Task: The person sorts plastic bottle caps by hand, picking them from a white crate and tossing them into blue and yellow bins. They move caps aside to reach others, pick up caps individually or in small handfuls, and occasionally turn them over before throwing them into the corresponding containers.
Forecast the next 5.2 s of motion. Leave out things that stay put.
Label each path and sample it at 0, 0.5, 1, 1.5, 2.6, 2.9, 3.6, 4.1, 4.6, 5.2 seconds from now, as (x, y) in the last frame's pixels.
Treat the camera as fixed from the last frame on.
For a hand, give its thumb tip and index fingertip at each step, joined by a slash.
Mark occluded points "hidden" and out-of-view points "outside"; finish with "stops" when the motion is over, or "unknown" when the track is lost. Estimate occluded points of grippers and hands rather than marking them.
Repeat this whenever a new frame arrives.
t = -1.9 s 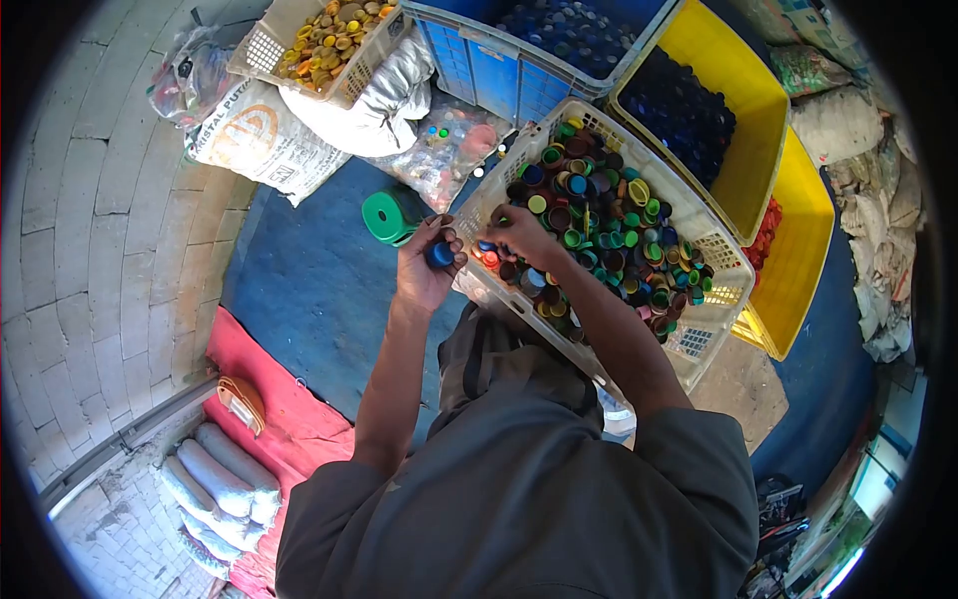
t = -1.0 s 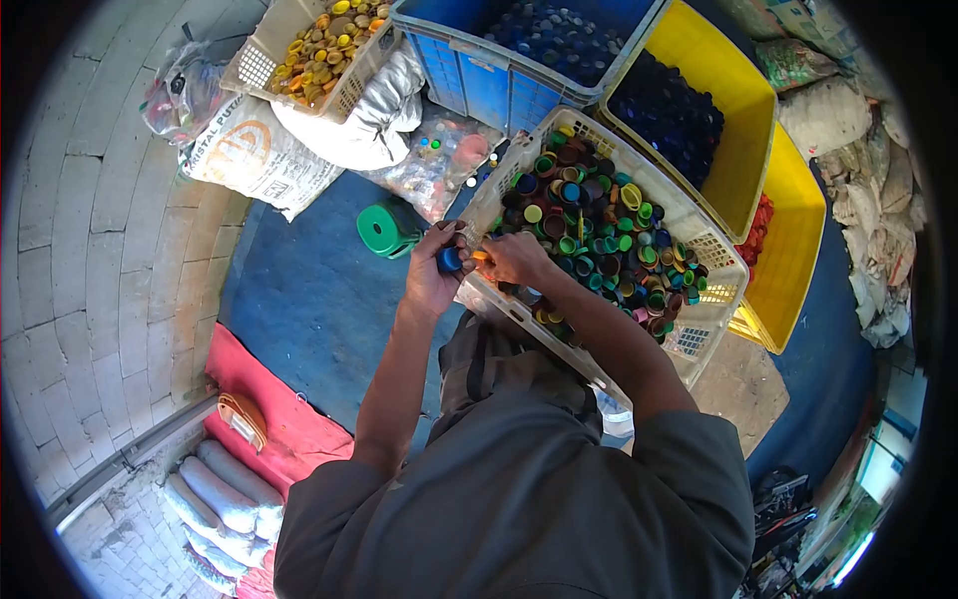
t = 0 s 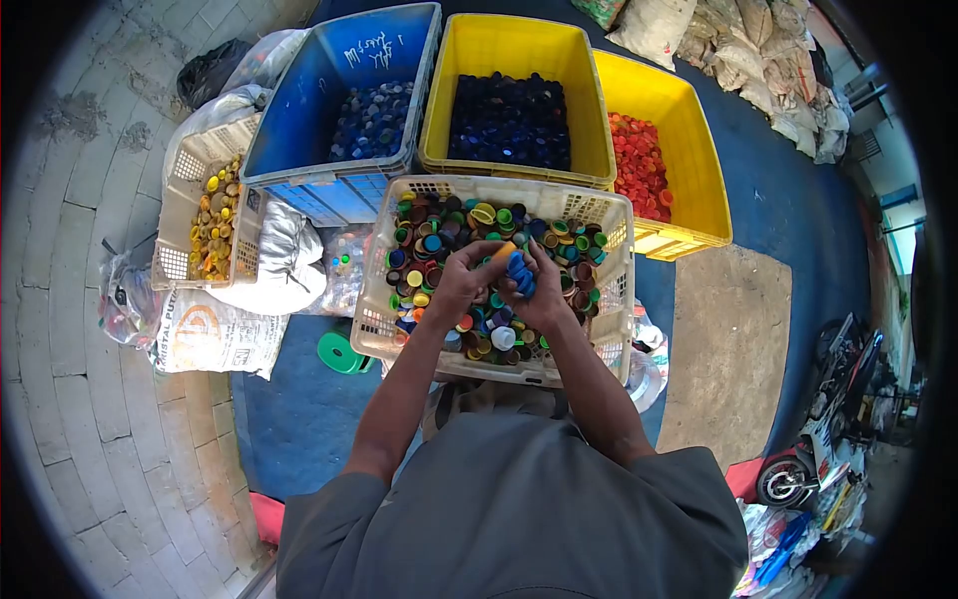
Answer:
small handful of blue caps: (425, 304) (461, 282) (440, 250) hidden hidden hidden hidden hidden hidden hidden
handful of blue caps: (519, 273) (520, 264) (466, 241) hidden hidden hidden hidden hidden hidden hidden
orange bottle cap: (504, 253) (505, 263) (505, 273) (505, 284) stops
handful of dark blue caps: hidden hidden hidden hidden hidden (533, 220) (549, 217) (561, 215) (547, 248) hidden
left hand: (504, 260)/(505, 247) (452, 247)/(458, 249) (417, 223)/(431, 218) (323, 168)/(353, 164) (417, 281)/(406, 270) (402, 263)/(392, 252) (411, 261)/(396, 248) (408, 261)/(401, 248) (410, 265)/(401, 243) (351, 267)/(340, 261)
right hand: (533, 241)/(514, 252) (538, 238)/(514, 241) (472, 215)/(459, 217) (500, 90)/(496, 89) (522, 228)/(517, 212) (524, 220)/(527, 214) (541, 233)/(547, 217) (545, 214)/(546, 219) (540, 220)/(539, 228) (429, 272)/(434, 260)

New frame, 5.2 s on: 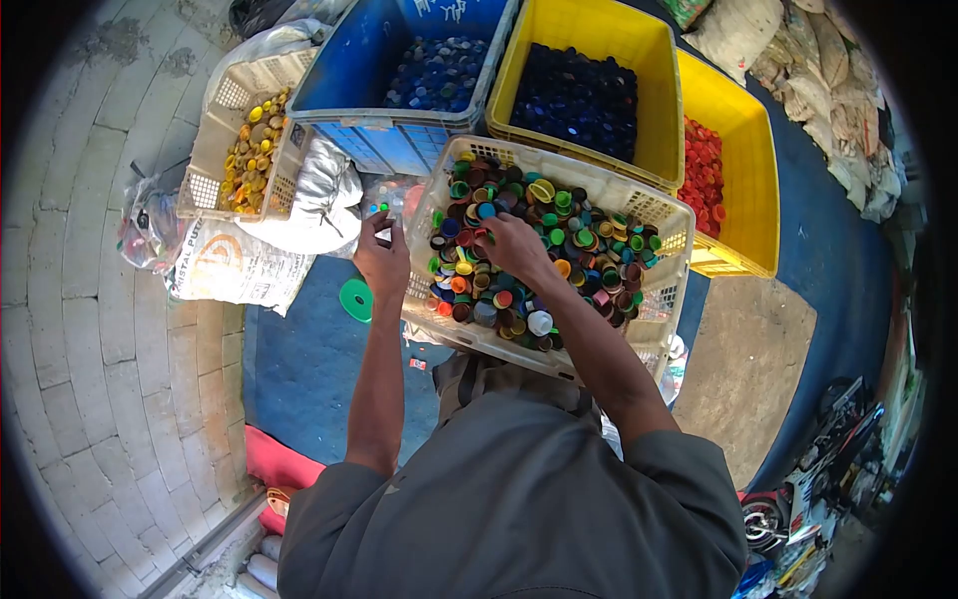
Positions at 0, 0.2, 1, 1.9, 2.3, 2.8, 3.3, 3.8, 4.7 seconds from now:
handful of dark blue caps: hidden hidden (542, 233) (663, 280) (666, 281) (635, 265) hidden hidden hidden
left hand: (398, 223)/(387, 214) (397, 234)/(394, 230) (524, 214)/(527, 182) (581, 276)/(588, 267) (586, 286)/(601, 274) (553, 233)/(545, 217) (537, 254)/(532, 242) (531, 326)/(528, 320) (518, 328)/(528, 325)
right hand: (480, 242)/(486, 230) (452, 244)/(448, 223) (541, 194)/(531, 198) (675, 251)/(663, 248) (678, 253)/(666, 250) (631, 257)/(629, 254) (589, 284)/(590, 290) (594, 294)/(595, 292) (594, 309)/(586, 290)

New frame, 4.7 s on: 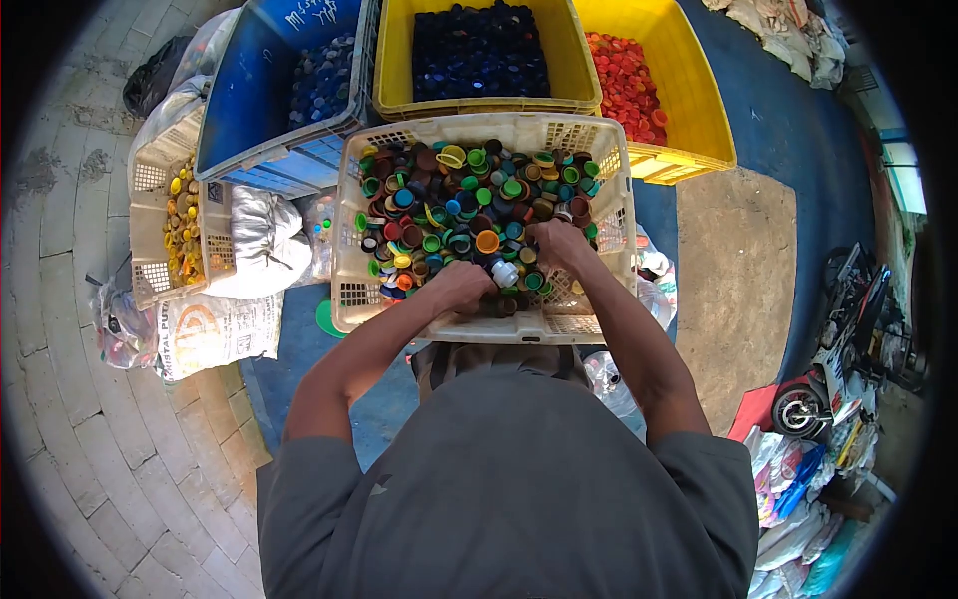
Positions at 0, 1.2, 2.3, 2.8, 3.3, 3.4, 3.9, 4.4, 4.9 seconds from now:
white crate of mixed bottle caps: (482, 228) (482, 228) (482, 228) (484, 229) (491, 233) (504, 244) (558, 256) stops
handful of dark blue caps: hidden (474, 224) (449, 23) hidden hidden hidden hidden hidden hidden
left hand: (473, 302)/(483, 296) (451, 210)/(467, 207) (387, 42)/(404, 42) (379, 219)/(358, 202) (354, 251)/(339, 239) (364, 253)/(351, 237) (439, 192)/(439, 173) (518, 203)/(526, 163) (507, 256)/(516, 229)
right hand: (546, 257)/(532, 241) (484, 217)/(486, 225) (497, 80)/(497, 60) (617, 258)/(644, 231) (621, 295)/(635, 287) (630, 316)/(644, 307) (628, 381)/(641, 382) (605, 300)/(629, 283) (523, 284)/(551, 248)

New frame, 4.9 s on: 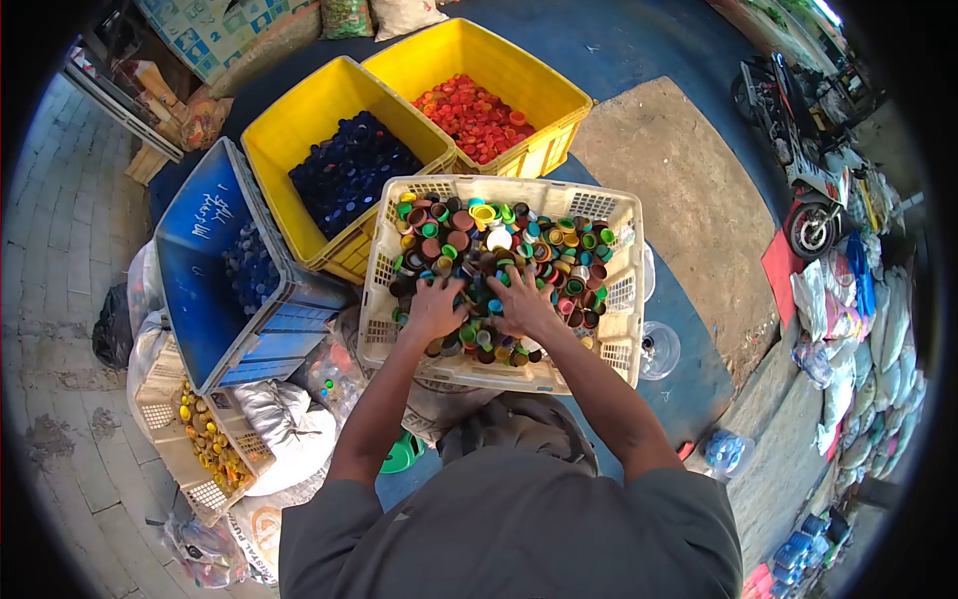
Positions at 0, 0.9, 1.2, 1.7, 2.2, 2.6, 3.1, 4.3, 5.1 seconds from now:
left hand: (466, 309)/(460, 285) (492, 292)/(483, 258) (492, 277)/(476, 268) (519, 252)/(513, 234) (507, 285)/(508, 286) (501, 308)/(501, 312) (502, 306)/(513, 316) (504, 306)/(499, 307) (516, 275)/(521, 268)
right hand: (492, 321)/(492, 279) (524, 274)/(528, 237) (556, 326)/(556, 323) (584, 300)/(583, 293) (506, 296)/(501, 268) (507, 320)/(499, 301) (507, 333)/(510, 309) (553, 296)/(548, 286) (587, 281)/(584, 267)

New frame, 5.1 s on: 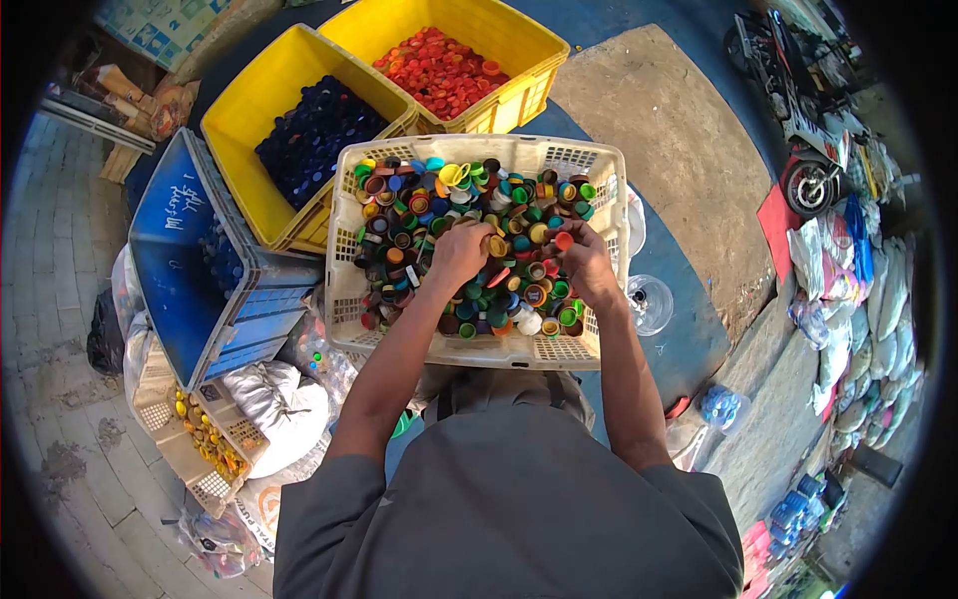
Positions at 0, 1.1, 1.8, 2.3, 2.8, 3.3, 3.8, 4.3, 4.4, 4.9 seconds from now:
handful of red caps: (563, 241) (561, 237) (507, 273) (568, 250) (547, 235) (528, 222) (509, 210) (557, 248) (556, 243) (509, 188)
small handful of red caps: hidden hidden hidden hidden (480, 232) (415, 293) (427, 281) hidden hidden hidden
pinkish-red oval lid: hidden (501, 277) (491, 266) (574, 245) hidden hidden hidden (570, 272) (567, 272) hidden
left hand: (486, 240)/(491, 232) (502, 288)/(494, 276) (481, 266)/(482, 266) (492, 227)/(490, 211) (492, 239)/(477, 220) (408, 271)/(417, 272) (429, 252)/(437, 257) (501, 181)/(494, 168) (500, 183)/(492, 172) (458, 234)/(444, 232)
right hand: (563, 246)/(559, 231) (572, 220)/(563, 219) (502, 244)/(499, 250) (584, 219)/(569, 226) (501, 201)/(504, 191) (488, 194)/(492, 198) (513, 213)/(517, 210) (567, 240)/(554, 239) (573, 233)/(552, 229) (506, 192)/(504, 178)

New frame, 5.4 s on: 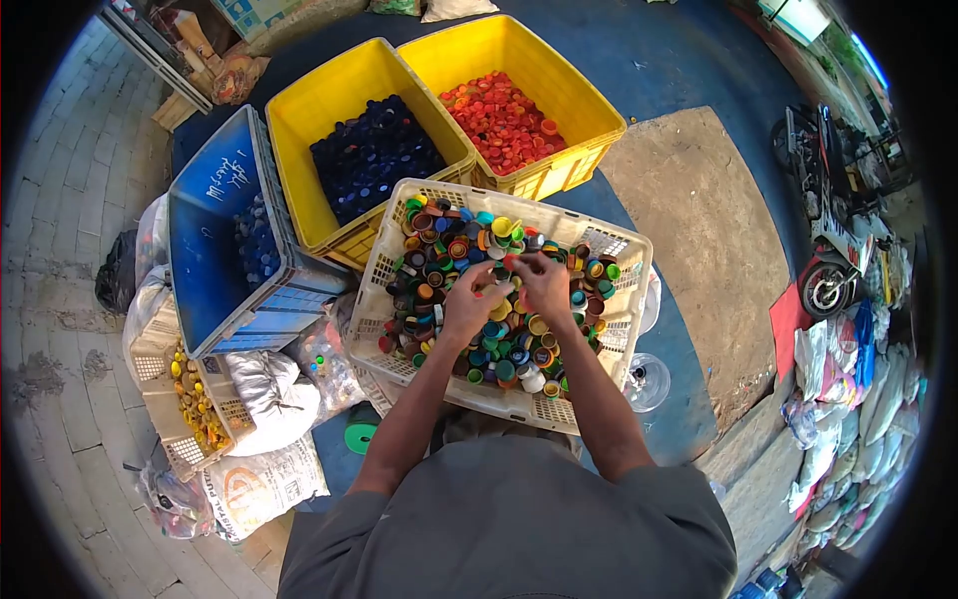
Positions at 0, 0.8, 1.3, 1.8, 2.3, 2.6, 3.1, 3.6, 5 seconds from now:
handful of red caps: (510, 264) hidden hidden hidden (588, 302) (574, 337) hidden hidden (508, 97)
small handful of red caps: hidden (496, 300) (479, 301) (454, 339) hidden hidden hidden (509, 331) (479, 103)
pinkish-red oval lid: hidden (528, 338) (536, 327) (563, 328) (595, 330) (580, 361) (559, 335) hidden (534, 98)
left hand: (504, 286)/(495, 269) (508, 318)/(502, 290) (495, 315)/(489, 293) (467, 309)/(467, 312) (529, 268)/(525, 259) (546, 270)/(534, 257) (543, 283)/(537, 283) (513, 291)/(519, 313) (411, 108)/(454, 121)
right hand: (517, 263)/(519, 259) (514, 301)/(509, 311) (536, 284)/(537, 276) (530, 241)/(533, 238) (596, 297)/(588, 291) (586, 317)/(567, 324) (567, 290)/(553, 297) (521, 319)/(531, 305) (617, 140)/(596, 136)

